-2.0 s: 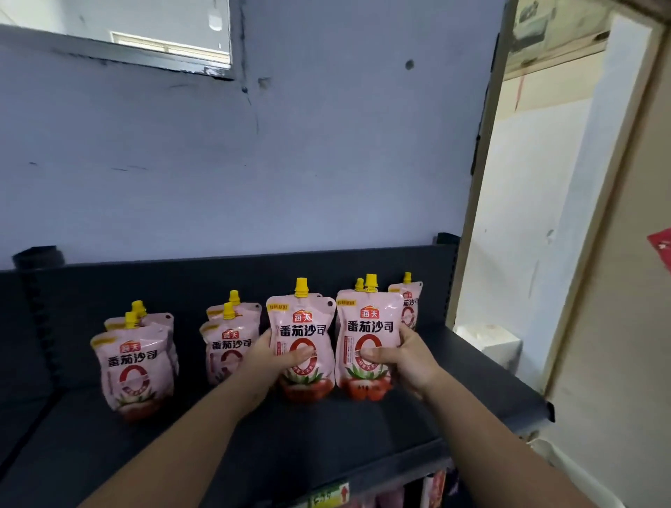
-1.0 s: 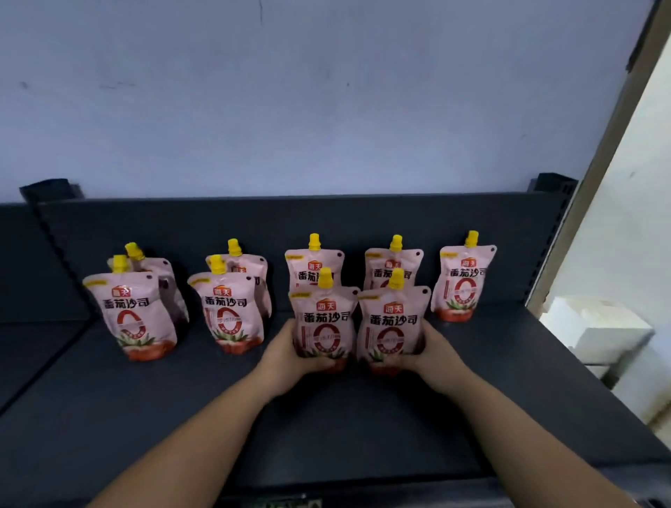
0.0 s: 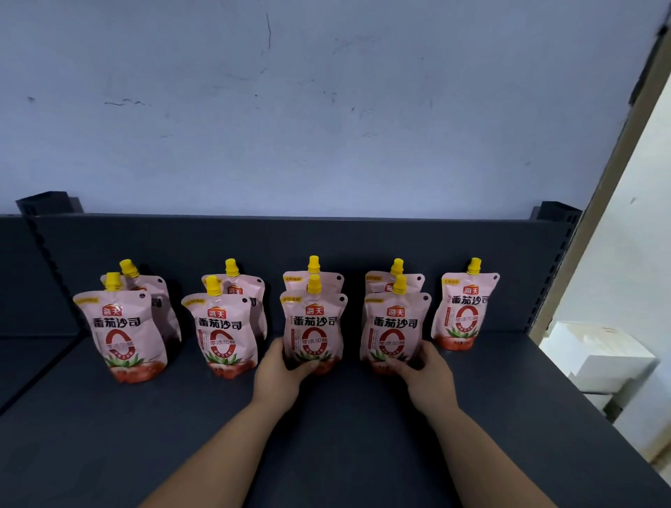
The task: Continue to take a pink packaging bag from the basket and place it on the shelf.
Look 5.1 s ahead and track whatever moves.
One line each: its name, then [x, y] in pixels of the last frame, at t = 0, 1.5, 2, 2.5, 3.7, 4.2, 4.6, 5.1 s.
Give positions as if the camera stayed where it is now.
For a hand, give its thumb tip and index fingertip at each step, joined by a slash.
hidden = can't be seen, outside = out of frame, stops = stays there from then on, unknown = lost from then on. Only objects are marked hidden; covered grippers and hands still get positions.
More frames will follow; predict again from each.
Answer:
left hand: [316, 363]/[299, 343] [309, 369]/[296, 345] [233, 416]/[224, 370] outside unknown
right hand: [388, 360]/[404, 343] [395, 370]/[409, 351] [387, 391]/[409, 377] outside unknown

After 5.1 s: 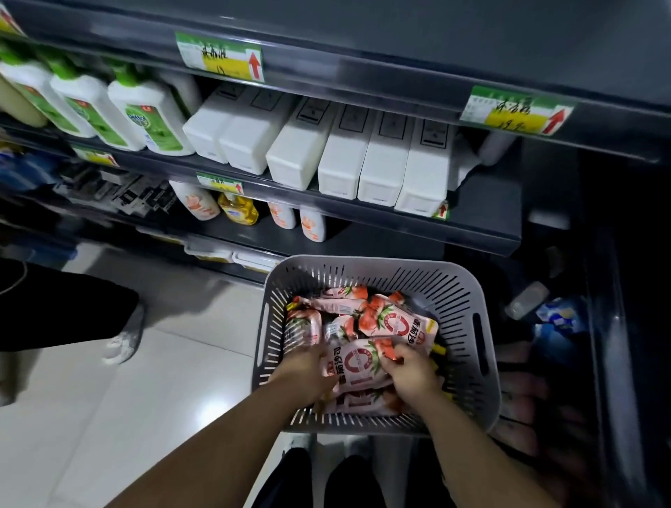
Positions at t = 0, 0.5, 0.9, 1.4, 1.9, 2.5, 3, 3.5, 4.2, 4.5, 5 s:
pink ketchup pouch: [359, 363] [380, 336] [340, 344] [348, 344] [350, 341] [329, 348] [313, 355] [315, 336] [315, 336] [315, 336] [320, 350]
pink ketchup pouch: [399, 325] [399, 325] [399, 325] [399, 325] [399, 325] [399, 328] [412, 308] [381, 314] [379, 320] [383, 335] [390, 342]
left hand: [336, 377]/[330, 346] [342, 329]/[334, 364] [352, 354]/[354, 360] [358, 352]/[357, 350] [361, 365]/[360, 346] [337, 367]/[327, 348] [322, 356]/[303, 343] [396, 336]/[384, 320] [397, 366]/[391, 329] [398, 365]/[393, 333] [334, 326]/[334, 324]
right hand: [381, 357]/[378, 358] [403, 345]/[405, 346] [359, 376]/[351, 373] [366, 357]/[378, 354] [356, 365]/[363, 358] [418, 327]/[409, 351] [429, 303]/[428, 299] [406, 275]/[399, 282] [394, 388]/[388, 337] [390, 367]/[392, 329] [384, 345]/[390, 332]

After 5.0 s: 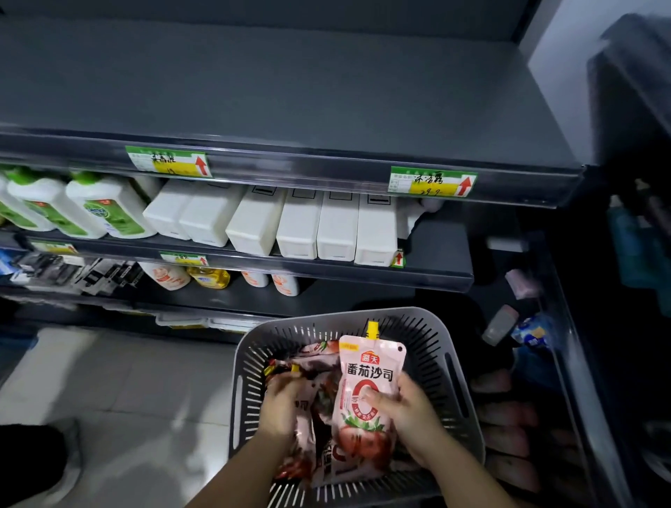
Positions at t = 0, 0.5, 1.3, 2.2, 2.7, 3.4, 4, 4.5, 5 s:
pink ketchup pouch: [297, 419] [300, 420] [318, 404] hidden hidden hidden hidden hidden hidden
pink ketchup pouch: [367, 398] [392, 405] [389, 404] hidden hidden hidden hidden hidden hidden
left hand: [310, 389]/[311, 386] [319, 426]/[291, 422] [329, 413]/[328, 384] unknown
right hand: [361, 403]/[365, 387] [386, 407]/[391, 389] [383, 406]/[388, 386] unknown

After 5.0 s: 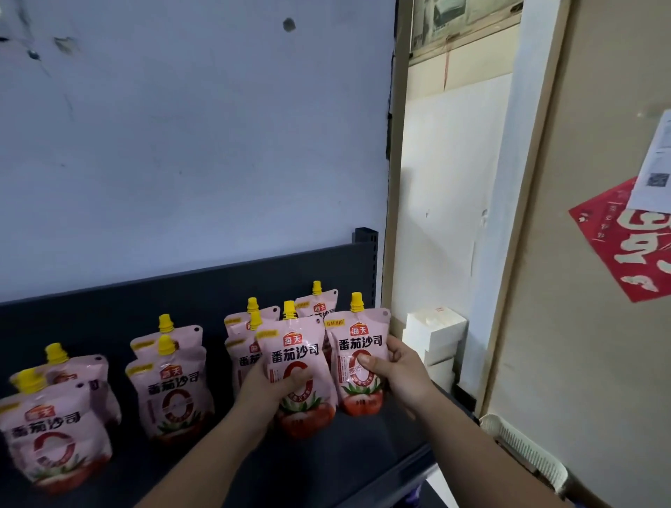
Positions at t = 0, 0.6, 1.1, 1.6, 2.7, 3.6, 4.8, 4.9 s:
pink ketchup pouch: [297, 375] [324, 352] [331, 361] [342, 359] [359, 358] [370, 357] [368, 409] hidden
pink ketchup pouch: [360, 360] [341, 346] [325, 343] [324, 343] [322, 327] [322, 327] [322, 327] hidden
left hand: [312, 378]/[300, 354] [309, 368]/[283, 354] [311, 384]/[274, 375] [321, 378]/[301, 362] [360, 406]/[338, 367] [361, 402]/[335, 375] outside unknown
right hand: [357, 364]/[360, 346] [342, 360]/[338, 338] [328, 359]/[328, 337] [335, 357]/[339, 337] [366, 393]/[356, 378] [362, 396]/[364, 376] outside outside

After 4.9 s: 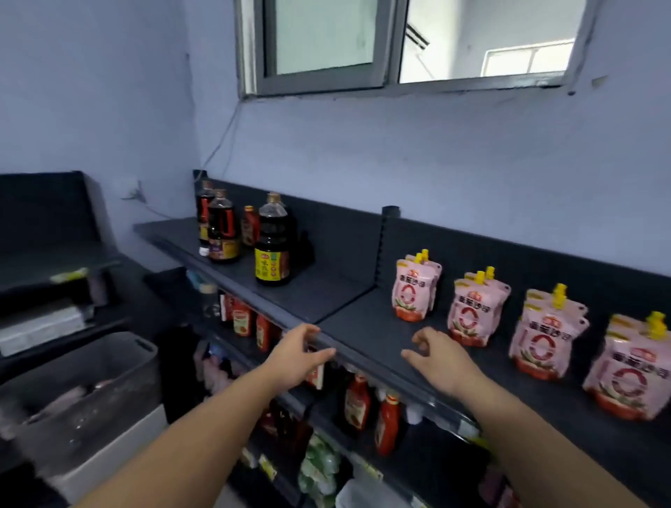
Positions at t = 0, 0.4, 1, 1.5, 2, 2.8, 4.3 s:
pink ketchup pouch: hidden hidden hidden hidden hidden [85, 406] [58, 357]
left hand: [335, 348]/[321, 330] [166, 348]/[148, 339] [69, 330]/[32, 331] [31, 338]/[3, 344] [34, 335]/[19, 343] [41, 372]/[28, 388] [57, 341]/[80, 347]
right hand: [401, 351]/[413, 342] [237, 325]/[250, 313] [149, 301]/[153, 296] [104, 311]/[109, 308] [88, 316]/[91, 313] [105, 381]/[101, 382] [64, 362]/[63, 356]

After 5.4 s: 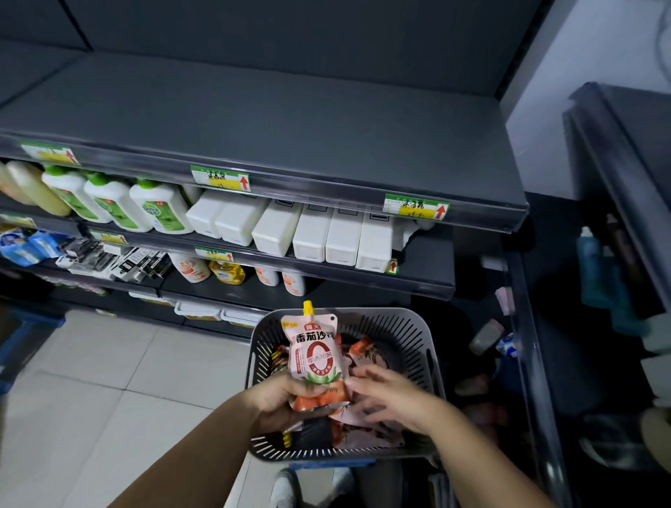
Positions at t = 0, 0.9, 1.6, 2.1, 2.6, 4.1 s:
pink ketchup pouch: [316, 361] [299, 382] [301, 371] [296, 373] [297, 374] [303, 358]
pink ketchup pouch: [366, 355] [375, 362] [373, 365] [379, 364] [386, 364] [375, 363]
left hand: [327, 401]/[337, 381] [307, 357]/[305, 361] [312, 359]/[305, 357] [309, 361]/[302, 361] [306, 360]/[304, 359] [314, 346]/[310, 345]
right hand: [340, 390]/[345, 372] [393, 383]/[384, 388] [381, 362]/[375, 372] unknown

